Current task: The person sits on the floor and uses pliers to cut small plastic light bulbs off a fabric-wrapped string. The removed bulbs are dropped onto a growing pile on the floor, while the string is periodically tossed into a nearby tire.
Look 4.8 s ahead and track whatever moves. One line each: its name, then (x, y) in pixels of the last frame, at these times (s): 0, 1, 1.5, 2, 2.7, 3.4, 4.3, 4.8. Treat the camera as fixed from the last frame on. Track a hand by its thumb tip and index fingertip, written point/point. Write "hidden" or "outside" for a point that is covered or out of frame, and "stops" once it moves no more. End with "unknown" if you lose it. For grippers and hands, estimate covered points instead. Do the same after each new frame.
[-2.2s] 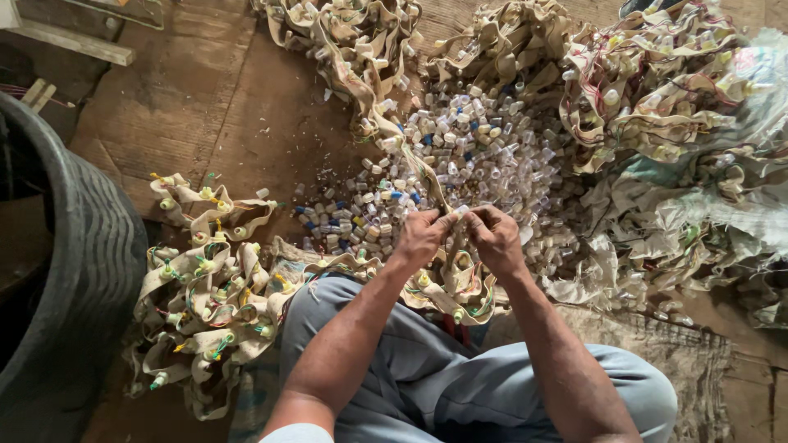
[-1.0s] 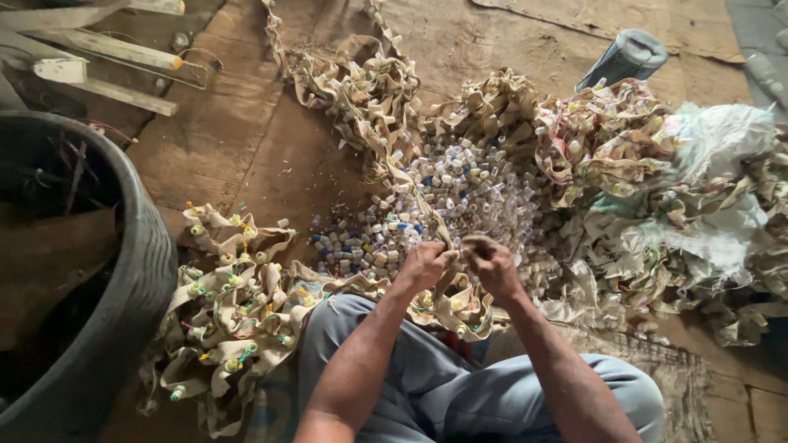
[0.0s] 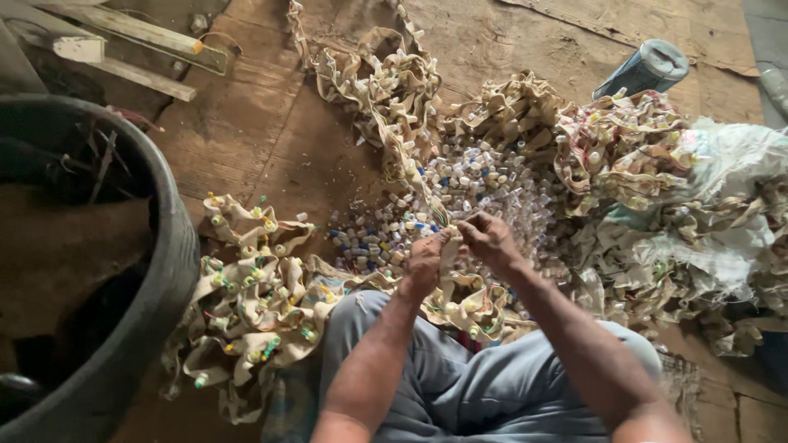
left hand: (449, 240)/(456, 236) (436, 232)/(440, 244) (458, 254)/(464, 259) (439, 227)/(448, 235) (437, 227)/(442, 240) (438, 225)/(443, 237) (440, 235)/(447, 240) (434, 237)/(439, 236)
right hand: (464, 223)/(465, 231) (454, 223)/(454, 230) (461, 218)/(444, 222) (447, 240)/(451, 218) (457, 230)/(450, 225) (451, 234)/(447, 230) (467, 219)/(463, 216) (454, 235)/(451, 230)

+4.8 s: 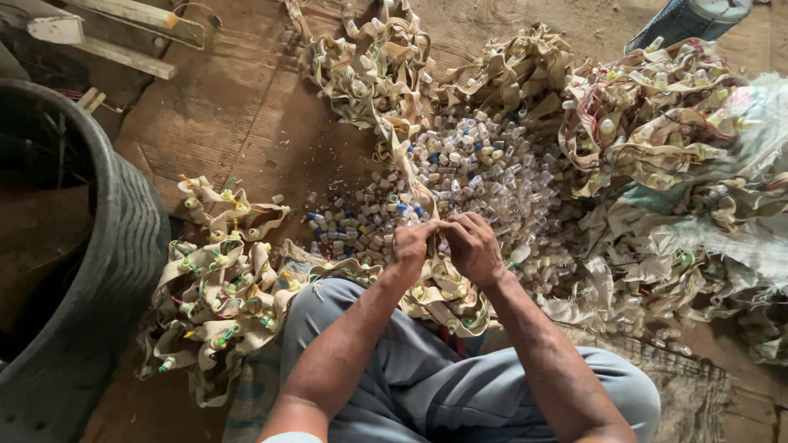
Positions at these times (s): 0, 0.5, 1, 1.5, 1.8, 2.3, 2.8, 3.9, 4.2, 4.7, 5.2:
beige fabric string with small bulbs: (424, 199) (421, 196) (423, 195) (453, 203) (441, 195) (428, 202) (429, 203) (442, 187) (422, 178) (441, 169) (402, 201)
left hand: (432, 227)/(439, 225) (431, 219)/(439, 227) (432, 222)/(439, 231) (452, 248)/(470, 264) (440, 219)/(449, 231) (436, 219)/(444, 229) (438, 223)/(439, 229) (392, 177)/(411, 192) (418, 53)/(428, 59) (395, 87)/(390, 99) (371, 141)/(366, 128)
right hand: (446, 229)/(443, 224) (451, 225)/(448, 220) (488, 216)/(494, 191) (471, 209)/(459, 204) (461, 217)/(457, 208) (456, 228)/(452, 218) (457, 222)/(457, 214) (482, 254)/(467, 247) (458, 267)/(451, 262) (477, 198)/(475, 193) (453, 219)/(451, 219)

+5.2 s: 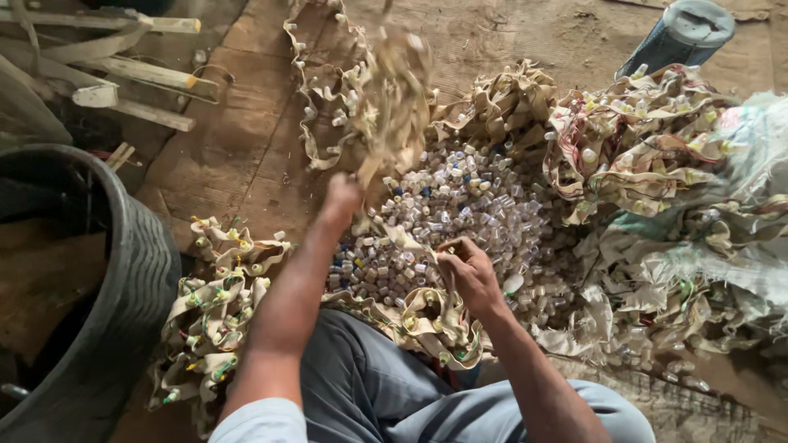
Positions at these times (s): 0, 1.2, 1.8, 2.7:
beige fabric string with small bulbs: (396, 234) (418, 224) (434, 243) (434, 237)
left hand: (368, 178)/(364, 167) (418, 235)/(429, 235) (425, 242)/(435, 247) (439, 252)/(447, 259)
right hand: (441, 250)/(440, 249) (438, 320)/(433, 304) (449, 255)/(443, 253) (447, 258)/(452, 256)

